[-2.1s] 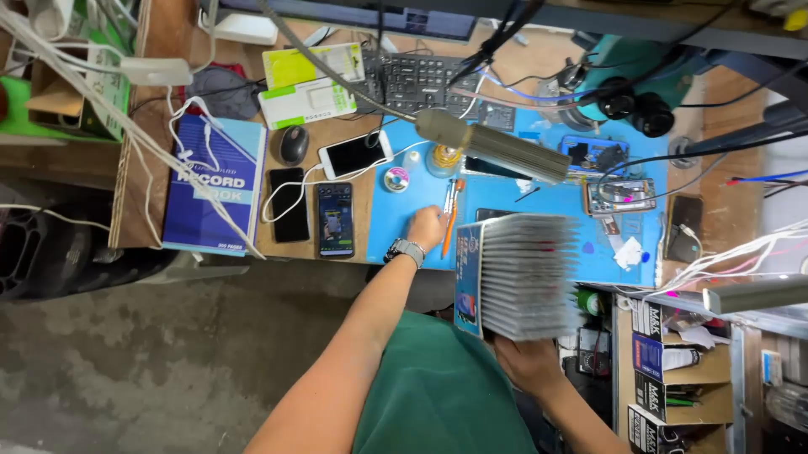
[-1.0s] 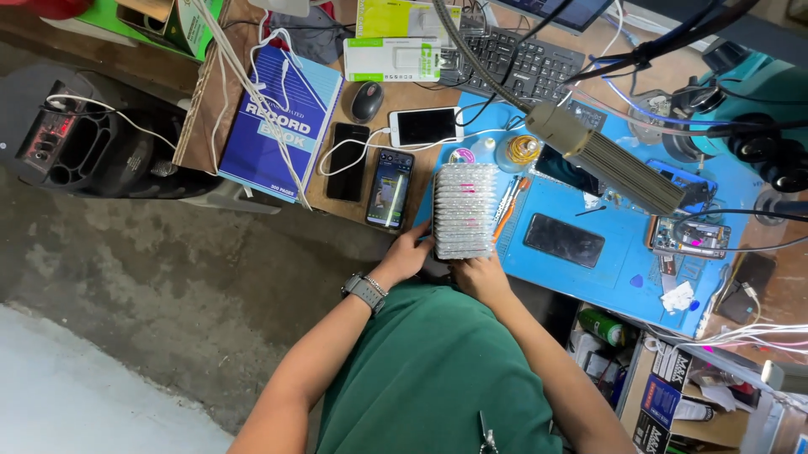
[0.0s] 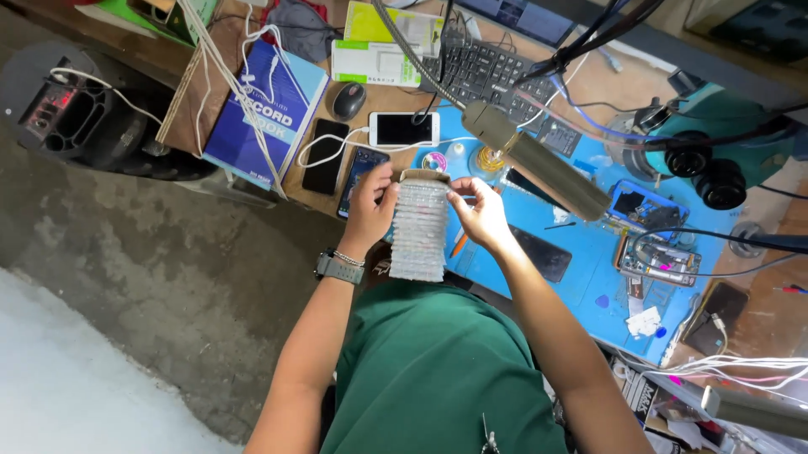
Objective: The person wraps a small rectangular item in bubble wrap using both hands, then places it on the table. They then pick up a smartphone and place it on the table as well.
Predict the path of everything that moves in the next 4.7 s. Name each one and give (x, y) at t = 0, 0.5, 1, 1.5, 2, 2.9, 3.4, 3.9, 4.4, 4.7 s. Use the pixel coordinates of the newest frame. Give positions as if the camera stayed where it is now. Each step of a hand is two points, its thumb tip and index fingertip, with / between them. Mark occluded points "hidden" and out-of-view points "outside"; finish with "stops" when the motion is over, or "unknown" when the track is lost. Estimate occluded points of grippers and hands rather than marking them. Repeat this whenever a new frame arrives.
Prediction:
cardboard box of bubble-wrapped phone parts: (420, 227) (411, 213) (408, 203) (408, 219) (400, 214) (400, 217) (407, 219) (414, 217) stops
bubble-wrapped screen with black handwriting: hidden hidden (428, 165) (376, 150) (311, 194) (333, 192) (387, 148) (433, 179) (430, 178) (429, 171)
left hand: (397, 184)/(390, 166) (403, 182)/(409, 173) (411, 156)/(415, 149) (329, 116)/(338, 110) (292, 145)/(334, 117) (326, 139)/(358, 122) (339, 132)/(357, 137) (402, 160)/(418, 160) (401, 190)/(402, 190) (395, 195)/(409, 191)
right hand: (449, 194)/(452, 186) (442, 200)/(449, 179) (440, 191)/(445, 183) (436, 205)/(441, 200) (434, 208)/(440, 203) (434, 208)/(441, 203) (434, 209)/(440, 202) (441, 206)/(454, 188) (452, 187)/(450, 179) (450, 174)/(450, 170)

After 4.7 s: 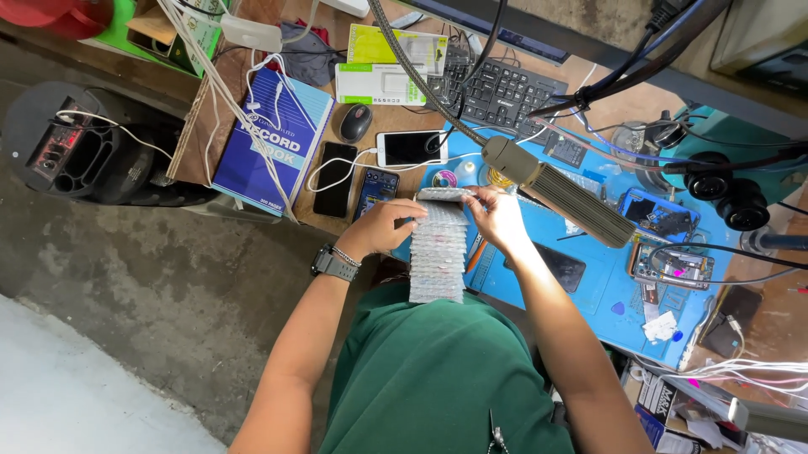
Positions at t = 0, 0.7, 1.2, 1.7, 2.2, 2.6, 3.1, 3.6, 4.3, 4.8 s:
cardboard box of bubble-wrapped phone parts: (438, 248) (437, 255) (438, 255) (436, 252) (439, 250) (405, 281) stops
clear bubble-wrap sleeve: hidden (432, 184) (429, 179) (363, 214) (364, 222) (378, 230) (393, 243) (395, 245) (418, 238) (427, 238)
dark phone screen panel: hidden (432, 186) (429, 180) (364, 215) (367, 224) (381, 231) (394, 244) (397, 247) (417, 242) (427, 242)
left hand: (412, 222)/(424, 217) (399, 164)/(404, 165) (393, 158)/(396, 160) (331, 157)/(339, 153) (336, 170)/(347, 155) (352, 182)/(370, 169) (375, 192)/(406, 184) (382, 191)/(415, 185) (370, 169)/(399, 159) (392, 206)/(403, 189)
right hand: (463, 196)/(462, 191) (466, 204)/(463, 184) (464, 202)/(464, 182) (464, 204)/(461, 189) (465, 208)/(470, 179) (454, 237)/(452, 220) (434, 273)/(428, 271) (435, 273)/(431, 273) (449, 270)/(447, 267) (460, 271)/(454, 270)

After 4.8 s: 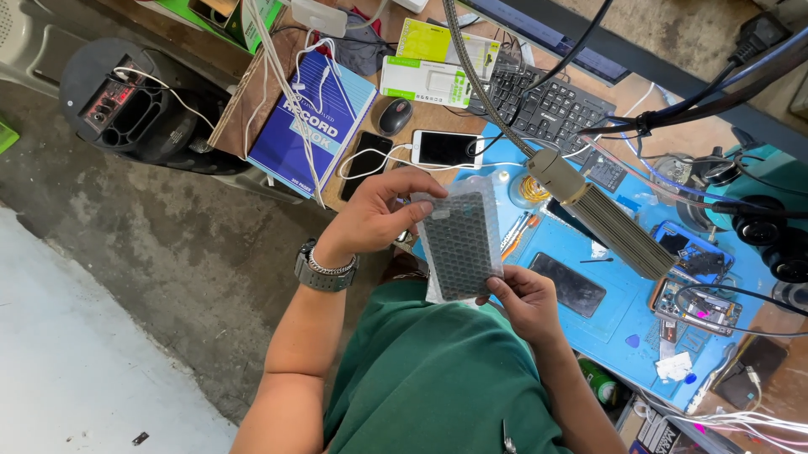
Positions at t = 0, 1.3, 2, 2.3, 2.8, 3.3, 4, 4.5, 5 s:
clear bubble-wrap sleeve: (460, 242) (456, 248) (463, 270) (461, 263) (477, 234) (482, 254) (485, 266) (478, 264) (474, 268)
dark phone screen panel: (458, 246) (454, 246) (445, 229) (446, 221) (447, 183) (465, 194) (483, 201) (471, 202) (475, 216)
left hand: (432, 206)/(446, 190) (430, 200)/(432, 209) (421, 165)/(420, 176) (418, 160)/(426, 173) (419, 156)/(432, 157) (436, 166)/(448, 166) (457, 194)/(469, 184) (451, 194)/(461, 183) (453, 196)/(464, 189)
right hand: (485, 280)/(479, 277) (513, 274)/(503, 265) (481, 284)/(474, 269) (478, 263)/(470, 256) (501, 246)/(496, 241) (504, 257)/(501, 250) (499, 253)/(497, 252) (485, 268)/(486, 265) (481, 274)/(482, 272)

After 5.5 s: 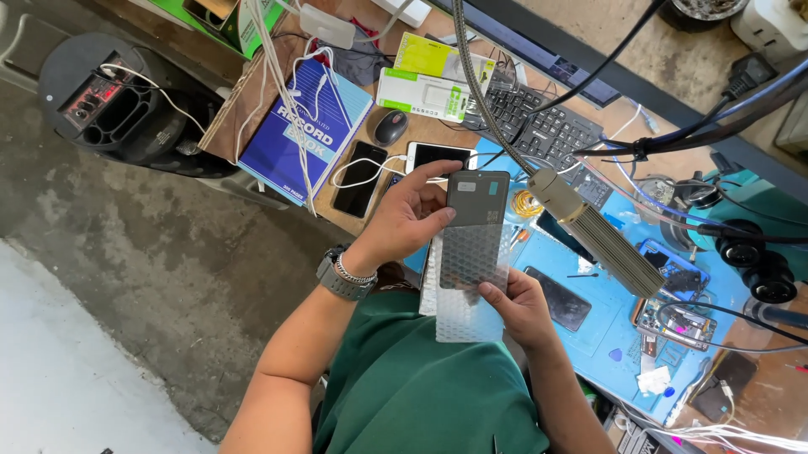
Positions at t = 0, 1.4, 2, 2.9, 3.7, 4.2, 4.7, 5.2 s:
cardboard box of bubble-wrapped phone parts: (431, 277) (431, 277) (431, 277) (452, 255) (456, 267) stops
clear bubble-wrap sleeve: (473, 282) (367, 235) (264, 174) (305, 151) stops
dark phone screen panel: (473, 231) (367, 235) (264, 174) (305, 151) stops
left hand: (448, 212)/(455, 161) (330, 211)/(326, 186) (254, 199)/(241, 190) (428, 236)/(444, 229) (445, 209)/(444, 202) (444, 248)/(449, 242) (448, 236)/(452, 236) (458, 211)/(460, 211)
right hand: (477, 281)/(474, 281) (470, 281)/(462, 272) (481, 281)/(472, 276) (492, 252)/(490, 242) (502, 216)/(501, 215) (505, 217)/(506, 215) (493, 232)/(496, 225) (492, 235)/(497, 221)

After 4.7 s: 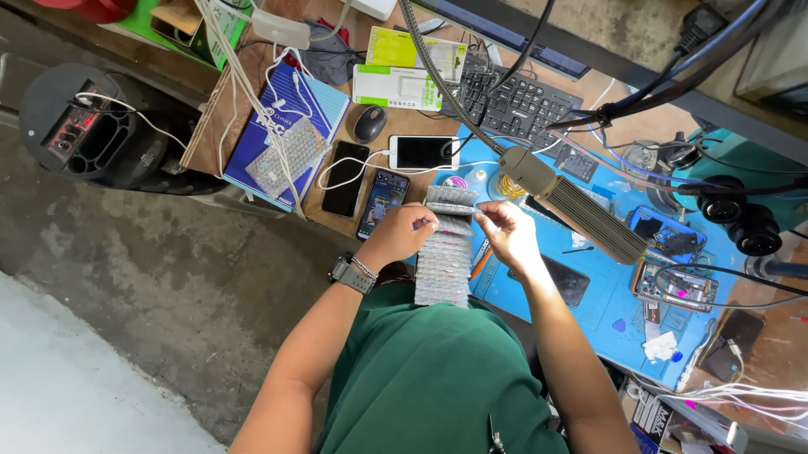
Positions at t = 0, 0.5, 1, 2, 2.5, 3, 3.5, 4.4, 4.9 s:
cardboard box of bubble-wrapped phone parts: (444, 250) (443, 255) (442, 247) (439, 263) stops
bubble-wrapped screen with silver back: (451, 211) (457, 206) (368, 223) (453, 206) (449, 204) hidden hidden hidden hidden
bubble-wrapped screen with blue strip and pink sticker: hidden hidden hidden hidden hidden (447, 213) (458, 195) (463, 187) (458, 204)
left hand: (432, 224)/(437, 224) (436, 198)/(439, 197) (355, 161)/(372, 146) (426, 183)/(432, 186) (423, 219)/(430, 208) (432, 227)/(433, 234) (433, 192)/(428, 178) (422, 245)/(428, 234) (436, 217)/(424, 199)
right hand: (477, 215)/(480, 208) (476, 218)/(481, 204) (458, 238)/(455, 230) (465, 226)/(465, 220) (460, 224)/(455, 212) (466, 217)/(479, 216) (489, 195)/(493, 204) (485, 199)/(490, 194) (474, 206)/(478, 201)

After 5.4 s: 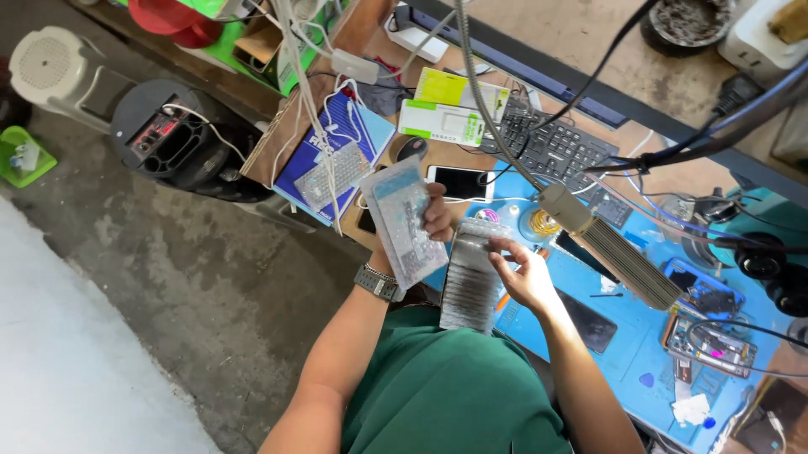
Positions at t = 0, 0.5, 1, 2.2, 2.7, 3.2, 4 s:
bubble-wrapped screen with blue strip and pink sticker: (404, 222) (412, 236) (417, 237) (485, 241) hidden hidden hidden
bubble-wrapped screen with pink sticker: hidden hidden hidden (481, 251) (490, 240) (494, 235) (484, 274)
left hand: (407, 196)/(440, 187) (429, 217)/(470, 203) (424, 213)/(465, 209) (459, 246)/(461, 250) (471, 227)/(472, 228) (454, 261)/(457, 258) (451, 275)/(455, 266)
right hand: (491, 256)/(489, 243) (488, 255)/(489, 229) (488, 261)/(490, 234) (511, 255)/(513, 246) (508, 247)/(510, 246) (529, 227)/(524, 242) (503, 318)/(501, 310)

